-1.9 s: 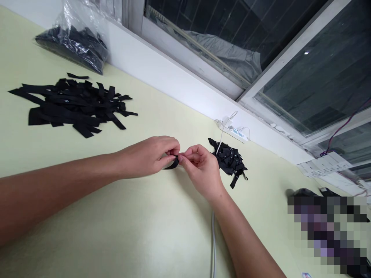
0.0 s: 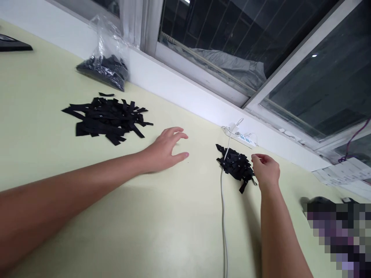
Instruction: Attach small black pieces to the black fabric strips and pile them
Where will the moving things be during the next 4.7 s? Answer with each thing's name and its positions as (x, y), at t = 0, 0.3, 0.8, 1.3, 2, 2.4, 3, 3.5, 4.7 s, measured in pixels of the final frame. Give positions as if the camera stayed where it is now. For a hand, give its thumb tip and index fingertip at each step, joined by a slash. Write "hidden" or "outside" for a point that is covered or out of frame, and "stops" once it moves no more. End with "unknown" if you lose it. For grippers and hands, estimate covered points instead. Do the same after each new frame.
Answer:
black fabric strip: hidden hidden hidden (138, 107) (184, 167) (184, 168) (187, 162) (190, 161) (194, 157)
left hand: (189, 155)/(189, 140) (157, 122)/(155, 118) (147, 118)/(144, 118) (149, 105)/(150, 103) (192, 170)/(195, 166) (193, 176)/(196, 166) (196, 165)/(194, 162) (195, 164)/(193, 161) (185, 161)/(191, 164)
right hand: (254, 156)/(253, 156) (241, 154)/(241, 153) (233, 154)/(230, 156) (221, 156)/(220, 158) (190, 165)/(189, 165) (189, 168)/(190, 171) (195, 166)/(193, 163) (194, 166)/(193, 164) (192, 165)/(183, 163)

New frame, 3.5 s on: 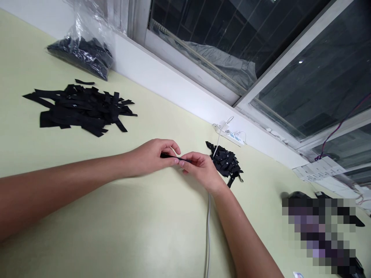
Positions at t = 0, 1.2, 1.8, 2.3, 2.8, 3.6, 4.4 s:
black fabric strip: (176, 158) (180, 154) (182, 150) (187, 151) (184, 154) (183, 154) (182, 155)
left hand: (180, 161)/(179, 158) (171, 158)/(177, 161) (175, 155)/(176, 157) (173, 152)/(174, 155) (174, 156)/(178, 157) (177, 155)/(177, 158) (179, 156)/(176, 158)
right hand: (179, 164)/(179, 161) (177, 162)/(168, 160) (179, 156)/(177, 155) (186, 151)/(188, 153) (184, 154)/(187, 156) (181, 157)/(185, 156) (181, 157)/(184, 156)

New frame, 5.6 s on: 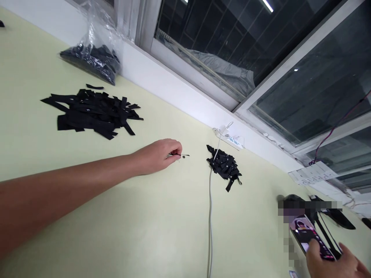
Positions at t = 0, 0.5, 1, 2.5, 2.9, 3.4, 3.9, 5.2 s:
black fabric strip: (179, 155) (179, 155) (181, 156) (176, 149) (178, 153) (183, 159) (187, 160) (186, 159)
left hand: (180, 156)/(177, 158) (180, 157)/(177, 159) (181, 157)/(180, 159) (175, 149)/(177, 152) (179, 155)/(180, 156) (180, 161)/(180, 160) (180, 156)/(183, 160) (180, 154)/(181, 160)

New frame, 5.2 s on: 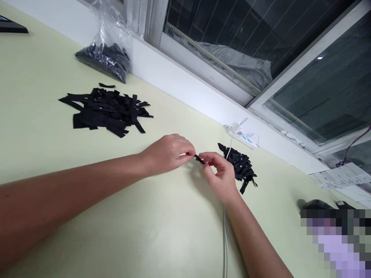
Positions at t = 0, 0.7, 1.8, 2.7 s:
left hand: (191, 153)/(192, 159) (190, 155)/(191, 161) (190, 160)/(192, 165) (191, 161)/(192, 164)
right hand: (206, 165)/(200, 158) (201, 161)/(199, 161) stops

